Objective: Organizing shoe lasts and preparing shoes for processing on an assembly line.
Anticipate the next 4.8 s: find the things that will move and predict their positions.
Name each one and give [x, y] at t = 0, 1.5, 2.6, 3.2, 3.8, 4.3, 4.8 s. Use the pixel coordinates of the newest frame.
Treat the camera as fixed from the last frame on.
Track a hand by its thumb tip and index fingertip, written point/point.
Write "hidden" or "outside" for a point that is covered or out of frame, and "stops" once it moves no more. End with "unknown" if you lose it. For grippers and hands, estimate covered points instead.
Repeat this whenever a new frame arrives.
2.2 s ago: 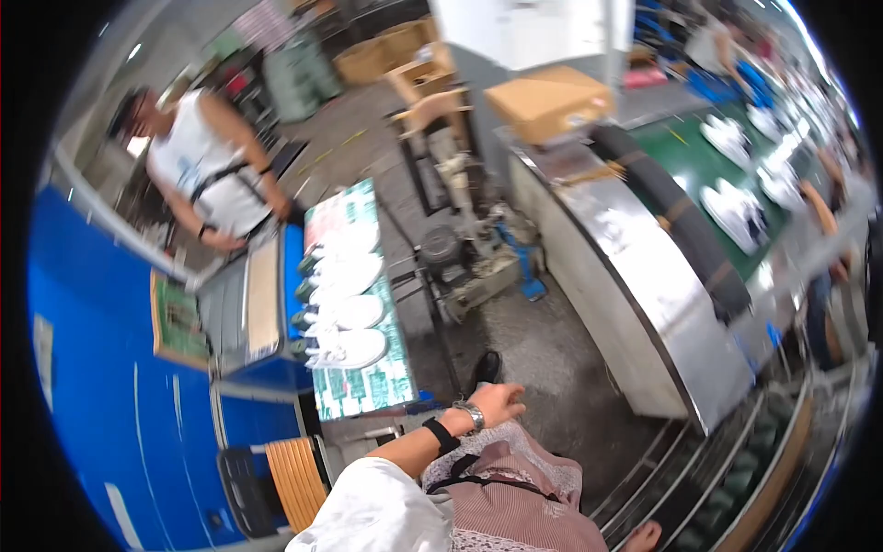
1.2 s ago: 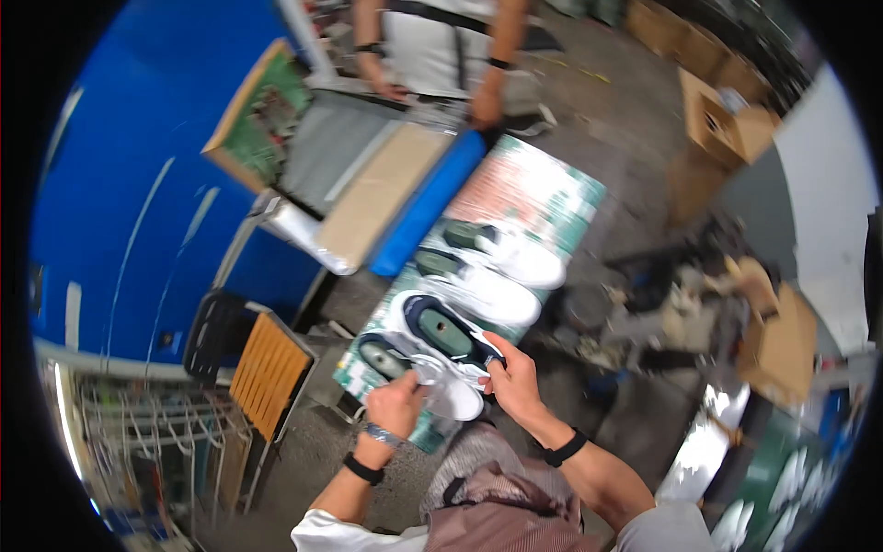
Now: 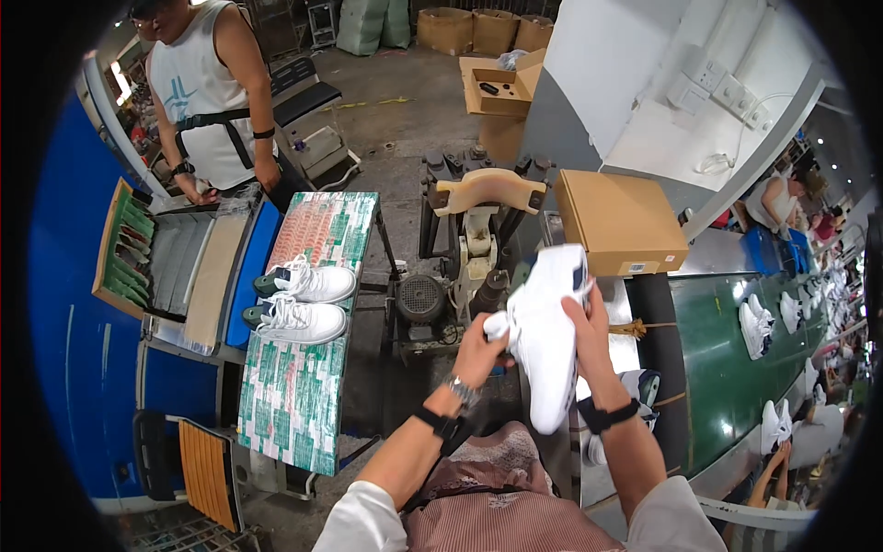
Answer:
white sneaker: [548, 334] [532, 338] [625, 330] stops
white sneaker: [631, 403] [631, 403] [631, 403] [649, 430] [547, 313] [527, 315] [538, 320]
green shoe last: [521, 280] hidden [660, 454] [651, 469] [641, 484] stops
left hand: [512, 333]/[505, 324] [518, 354]/[549, 363] [588, 356]/[595, 329] [661, 423]/[660, 413] [517, 323]/[524, 316] [506, 343]/[531, 342] [515, 319]/[550, 314]
right hand: [567, 301]/[570, 281] [523, 339]/[573, 293] [652, 462]/[659, 455] [676, 433]/[664, 427] [541, 308]/[572, 257] [504, 321]/[533, 262] [508, 332]/[547, 277]

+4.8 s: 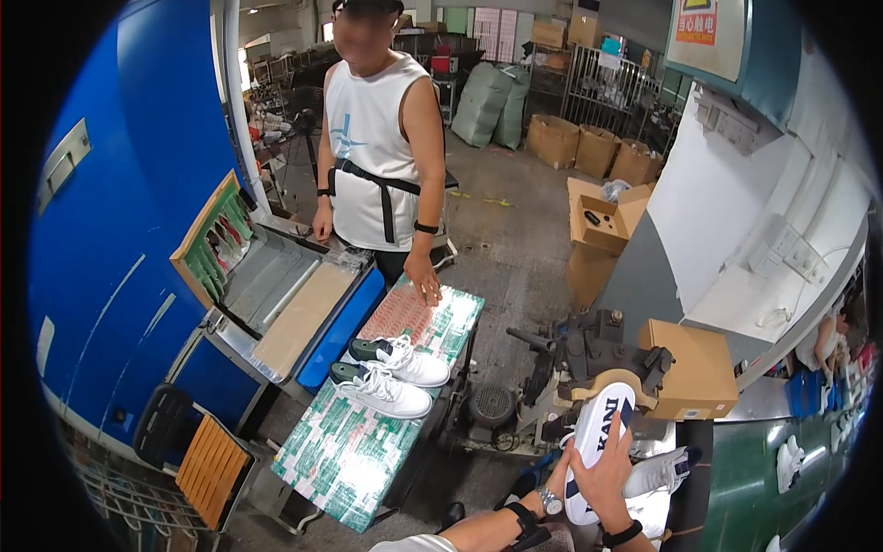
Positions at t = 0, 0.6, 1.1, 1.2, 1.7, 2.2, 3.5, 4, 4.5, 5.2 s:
white sneaker: [658, 472] [658, 472] [658, 472] [658, 472] [681, 461] [751, 541] hidden hidden outside hidden
white sneaker: [600, 448] [537, 523] [537, 536] [577, 529] [667, 501] [736, 551] hidden hidden outside hidden
green shoe last: hidden [584, 436] [646, 473] [676, 504] outside outside hidden hidden hidden hidden
left hand: [576, 443]/[604, 444] [512, 513]/[516, 516] [533, 533]/[540, 510] [575, 527]/[581, 505] [656, 491]/[657, 472] [698, 546]/[713, 530] unknown
right hand: [575, 454]/[620, 416] [607, 432]/[586, 425] [629, 517]/[666, 473] [654, 543]/[698, 515] outside outside unknown

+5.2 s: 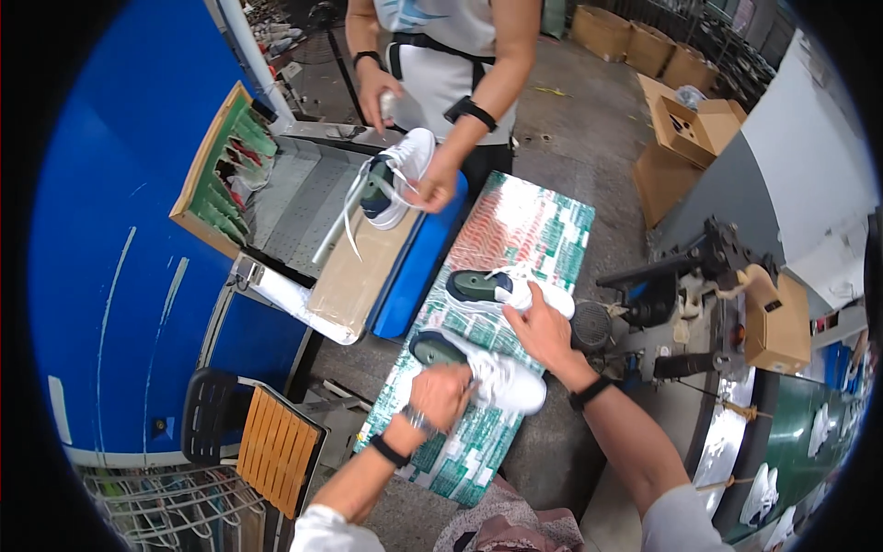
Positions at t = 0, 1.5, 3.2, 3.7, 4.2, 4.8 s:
white sneaker: [490, 375] [742, 454] [711, 434] [647, 473] [750, 428] [748, 423]
white sneaker: [519, 291] [729, 477] [729, 477] [729, 477] [729, 477] [716, 496]
green shoe last: [436, 351] [736, 407] hidden [695, 404] [664, 535] outside
green shoe last: [472, 286] [753, 464] [753, 464] [753, 464] [753, 464] [743, 460]
left hand: [479, 385]/[465, 383] [707, 450]/[707, 437] [687, 436]/[686, 441] [600, 476]/[595, 439] [697, 442]/[712, 416] [724, 493]/[719, 483]
right hand: [511, 314]/[535, 289] [746, 442]/[731, 420] [735, 423]/[740, 408] [733, 403]/[712, 395] [688, 533]/[692, 536] [737, 511]/[736, 500]

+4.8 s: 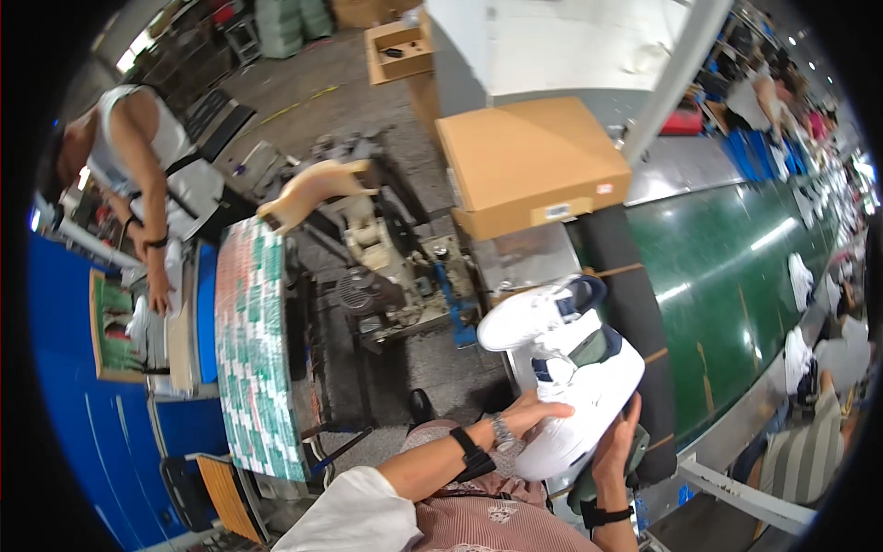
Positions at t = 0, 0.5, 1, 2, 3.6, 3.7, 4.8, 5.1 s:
white sneaker: [538, 312] [538, 312] [538, 312] [538, 312] [714, 335] stops
white sneaker: [582, 407] [414, 300] [432, 305] [400, 395] [686, 359] [691, 354] stops
green shoe last: [607, 466] [607, 466] [607, 466] [607, 466] [540, 460] [542, 456] outside hidden
green shoe last: [590, 351] hidden hidden [352, 301] [599, 458] [599, 458] outside hidden
left hand: [569, 408]/[572, 392] [370, 310]/[421, 297] [396, 341]/[444, 349] [351, 406]/[372, 397] [653, 375]/[672, 350] [642, 385]/[658, 361] outside outside
right hand: [620, 423]/[631, 399] [364, 290]/[405, 221] [363, 310]/[371, 236] [397, 303]/[374, 310] [548, 469]/[573, 472] [553, 472]/[574, 485] outside outside

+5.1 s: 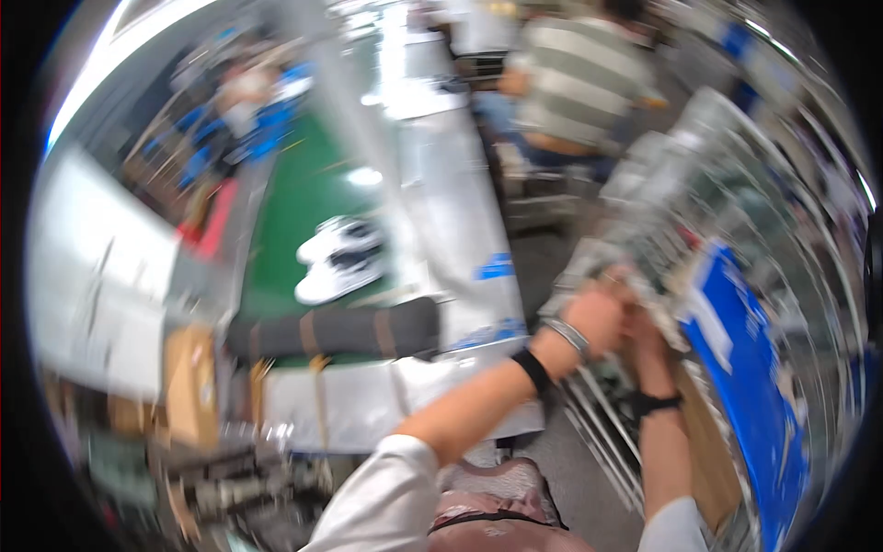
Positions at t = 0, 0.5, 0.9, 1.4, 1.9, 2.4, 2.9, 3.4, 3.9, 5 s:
white sneaker: hidden outside outside outside [228, 531] [230, 501] [233, 498] [239, 500] [247, 502] [267, 431]
green shoe last: hidden outside outside outside [213, 542] [206, 517] hidden hidden hidden [297, 409]
left hand: [612, 329]/[616, 301] outside outside outside outside [266, 510]/[259, 502] [274, 495]/[265, 487] [258, 501]/[258, 479] [266, 495]/[270, 476] [301, 455]/[281, 450]
right hand: [634, 297]/[618, 294] [388, 434]/[376, 426] [325, 518]/[320, 510] [287, 528]/[303, 534] [254, 496]/[262, 511] [227, 498]/[203, 466] [231, 508]/[197, 487] [239, 506]/[204, 490] [245, 513]/[210, 496] [304, 404]/[313, 390]

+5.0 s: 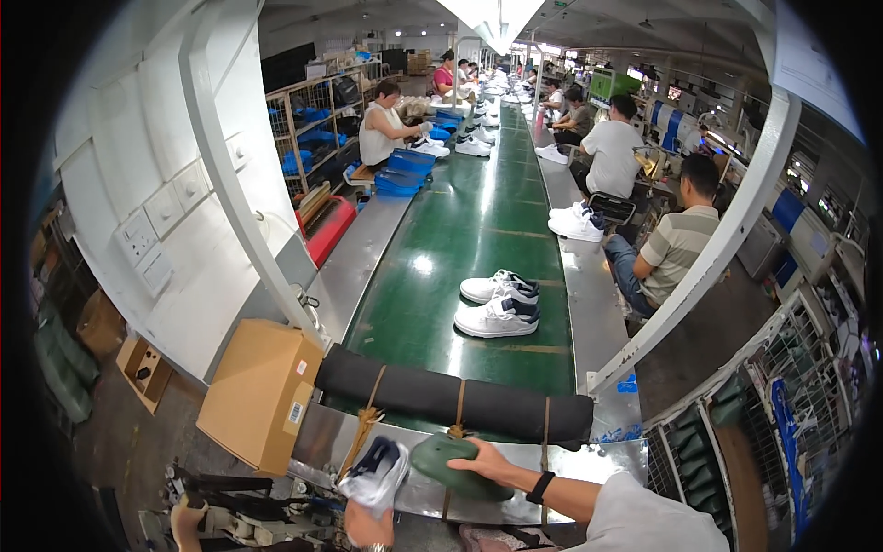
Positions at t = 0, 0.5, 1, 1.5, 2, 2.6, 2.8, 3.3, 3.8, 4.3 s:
white sneaker: [375, 479] [420, 470] [420, 470] [420, 470] [420, 470] [420, 470] [420, 470] [420, 470] hidden hidden
green shoe last: [459, 466] [497, 470] [497, 470] [497, 470] [497, 470] [497, 470] [497, 470] hidden hidden hidden
left hand: [393, 513]/[362, 501] outside outside outside outside outside outside outside outside outside
right hand: [452, 462]/[452, 450] [425, 413]/[413, 386] unknown

